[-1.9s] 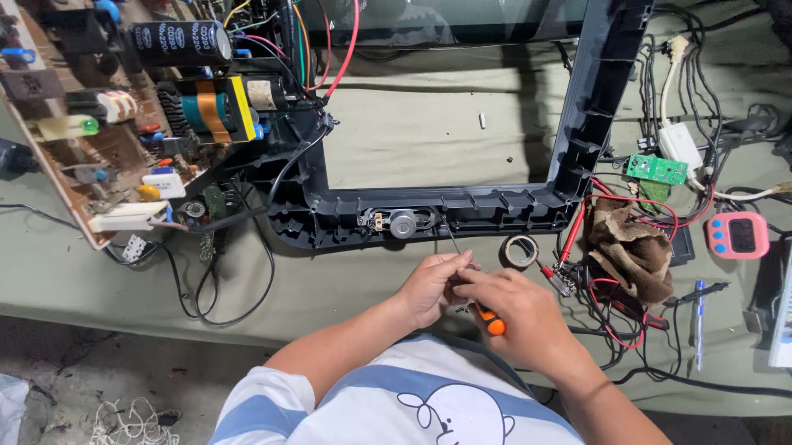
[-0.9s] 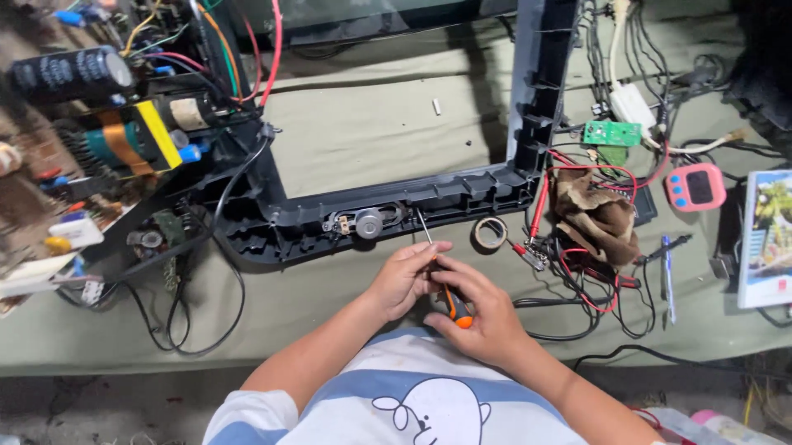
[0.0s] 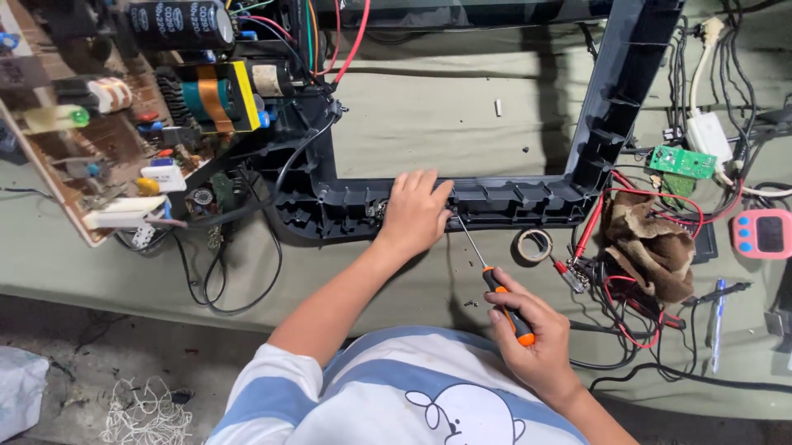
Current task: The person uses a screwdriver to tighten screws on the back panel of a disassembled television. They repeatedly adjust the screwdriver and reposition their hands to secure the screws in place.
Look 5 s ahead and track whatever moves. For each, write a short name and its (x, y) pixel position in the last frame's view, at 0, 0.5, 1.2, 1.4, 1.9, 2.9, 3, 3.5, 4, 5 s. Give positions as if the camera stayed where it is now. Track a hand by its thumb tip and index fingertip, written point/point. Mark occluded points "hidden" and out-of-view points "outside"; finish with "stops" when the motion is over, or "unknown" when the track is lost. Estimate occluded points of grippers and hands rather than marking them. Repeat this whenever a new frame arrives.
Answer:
orange and black screwdriver: (494, 282) (495, 278) (494, 277) (496, 274) (510, 248) (495, 259) (497, 257) (500, 251) (491, 267) (493, 250)
left hand: (447, 214)/(448, 187) (447, 213)/(449, 190) (447, 213)/(450, 190) (447, 213)/(450, 189) (449, 214)/(449, 189) (449, 212)/(450, 189) (448, 212)/(451, 190) (448, 210)/(451, 188) (465, 237)/(475, 223) (468, 234)/(482, 231)
right hand: (495, 312)/(488, 299) (495, 304)/(488, 292) (495, 305)/(486, 293) (497, 302)/(488, 290) (517, 266)/(506, 261) (500, 288)/(488, 277) (505, 288)/(491, 274) (514, 286)/(493, 273) (495, 302)/(490, 295) (513, 274)/(498, 264)

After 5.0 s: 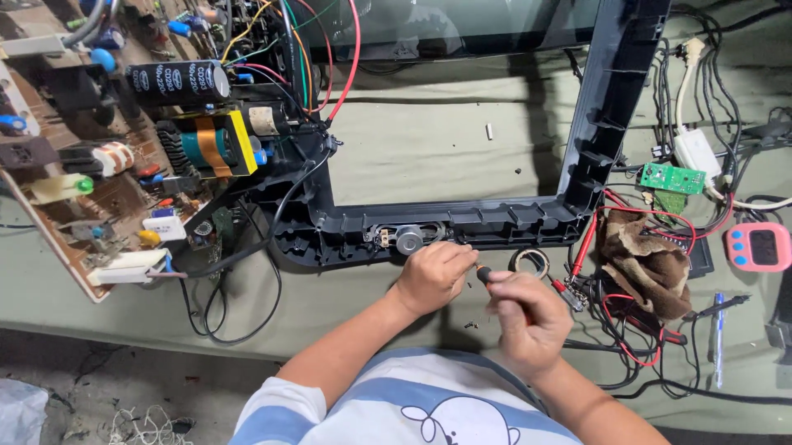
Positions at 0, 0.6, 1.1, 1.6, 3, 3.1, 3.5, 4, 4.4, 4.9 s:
orange and black screwdriver: (488, 277) (468, 287) (473, 291) (479, 282) (470, 284) (458, 291) (490, 281) (489, 284) (478, 288) (478, 289)
left hand: (463, 259)/(477, 256) (445, 264)/(467, 254) (454, 260)/(467, 257) (451, 252)/(466, 252) (448, 242)/(445, 235) (443, 245)/(443, 232) (440, 239)/(438, 229) (441, 237)/(439, 228) (441, 237)/(438, 229) (464, 270)/(471, 257)
right hand: (506, 303)/(492, 293) (442, 343)/(439, 343) (455, 350)/(453, 328) (469, 318)/(501, 293) (476, 326)/(479, 312) (465, 346)/(454, 330) (505, 310)/(507, 311) (500, 317)/(491, 320) (474, 334)/(466, 339) (476, 330)/(470, 334)

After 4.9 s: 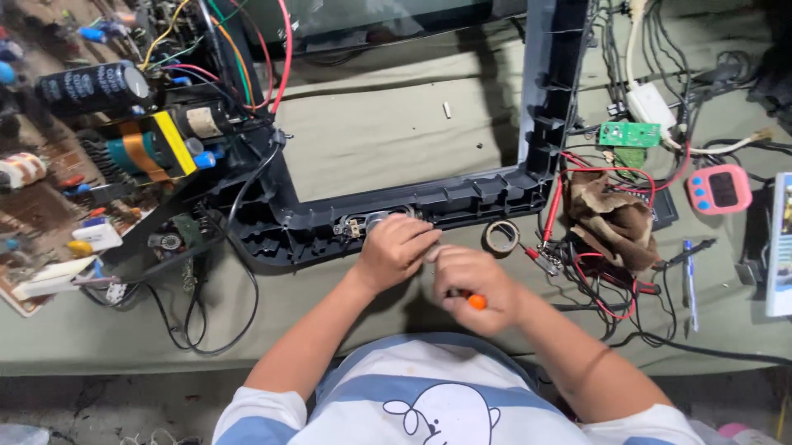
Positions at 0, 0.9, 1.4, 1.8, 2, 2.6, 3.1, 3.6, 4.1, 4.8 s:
orange and black screwdriver: (445, 265) (442, 261) (440, 273) (438, 283) (441, 281) (440, 281) (453, 282) (453, 280) (447, 281) (442, 284)
left hand: (435, 249)/(440, 236) (432, 236)/(426, 244) (439, 260)/(453, 243) (438, 280)/(451, 260) (445, 275)/(455, 263) (447, 297)/(460, 262) (444, 280)/(458, 270) (449, 276)/(459, 266) (445, 295)/(459, 265) (449, 293)/(453, 268)
right hand: (439, 303)/(438, 308) (435, 288)/(434, 303) (433, 306)/(424, 303) (423, 331)/(415, 323) (434, 325)/(433, 314) (440, 328)/(433, 320) (452, 346)/(447, 314) (451, 313)/(465, 299) (446, 313)/(436, 309) (439, 315)/(432, 312)

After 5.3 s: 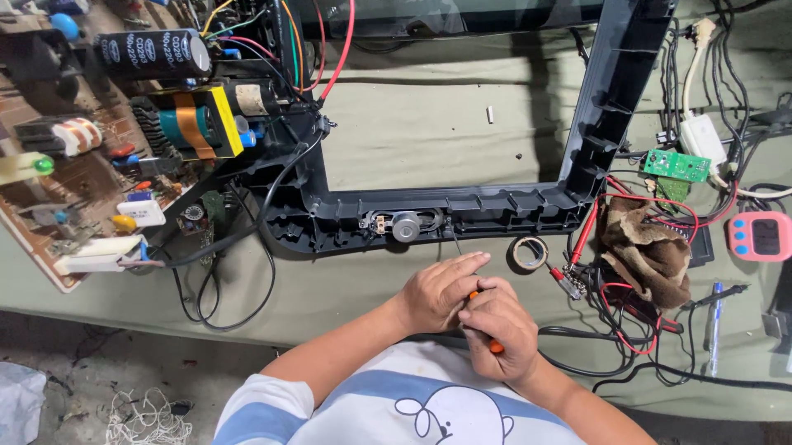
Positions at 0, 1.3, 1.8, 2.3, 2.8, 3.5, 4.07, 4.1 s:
orange and black screwdriver: (474, 293) (487, 275) (467, 279) (464, 253) (481, 283) (477, 276) (492, 262) (490, 263)
left hand: (472, 310)/(485, 278) (445, 242)/(445, 217) (466, 276)/(465, 238) (460, 251)/(463, 233) (470, 281)/(478, 265) (440, 227)/(446, 216) (445, 222)/(447, 221) (445, 222)/(447, 222)
right hand: (472, 326)/(463, 322) (497, 293)/(492, 292) (449, 313)/(434, 310) (461, 310)/(494, 274) (495, 318)/(502, 292) (483, 313)/(471, 318) (481, 274)/(478, 276) (480, 279)/(476, 282)

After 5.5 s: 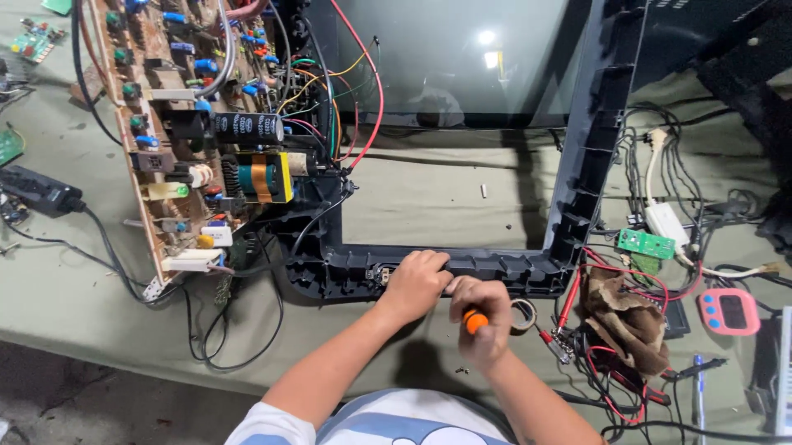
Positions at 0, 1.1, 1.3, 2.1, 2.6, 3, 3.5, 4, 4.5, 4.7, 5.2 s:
orange and black screwdriver: (463, 304) (498, 316) (502, 318) (492, 315) (486, 316) (478, 314) (473, 311) (473, 320) (461, 337) stops
left hand: (447, 282)/(442, 282) (439, 280)/(442, 277) (443, 280)/(441, 274) (445, 279)/(442, 275) (444, 280)/(443, 276) (443, 279)/(442, 278) (443, 279)/(439, 277) (456, 321)/(463, 302) (448, 320)/(460, 312) (457, 318)/(462, 316) (450, 354)/(466, 323)
right hand: (486, 329)/(468, 302) (522, 343)/(505, 345) (531, 349)/(513, 354) (524, 343)/(502, 349) (510, 342)/(492, 349) (506, 347)/(488, 352) (471, 339)/(469, 351) (464, 352)/(465, 357) (448, 378)/(451, 363) (454, 379)/(466, 366) (449, 370)/(443, 360)

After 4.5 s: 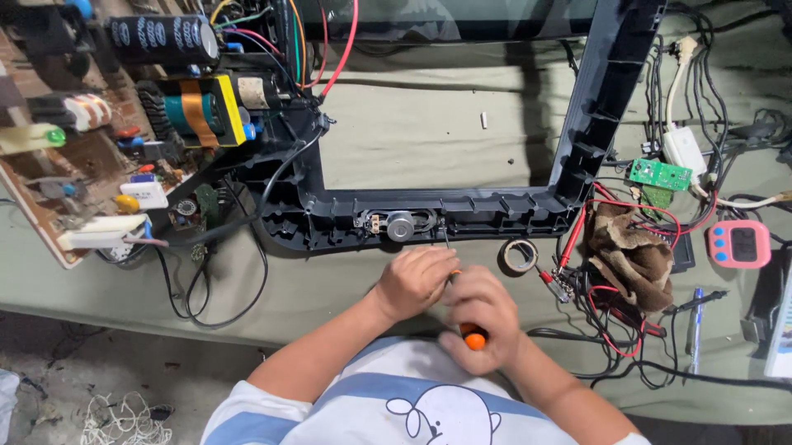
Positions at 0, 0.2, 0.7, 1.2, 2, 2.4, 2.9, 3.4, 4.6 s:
orange and black screwdriver: (459, 290) (463, 287) (460, 289) (465, 291) (474, 281) (471, 278) (472, 281) (480, 267) (475, 272)
left hand: (444, 271)/(457, 261) (454, 268)/(460, 265) (447, 311)/(465, 274) (453, 297)/(469, 275) (433, 230)/(431, 224) (437, 227)/(433, 231) (438, 229)/(432, 233) (440, 232)/(434, 234) (433, 236)/(433, 238)
right hand: (446, 340)/(449, 322) (452, 337)/(465, 323) (446, 331)/(440, 319) (460, 328)/(446, 319) (462, 319)/(501, 315) (476, 318)/(478, 302) (452, 308)/(470, 277) (480, 286)/(503, 283) (484, 288)/(481, 275)

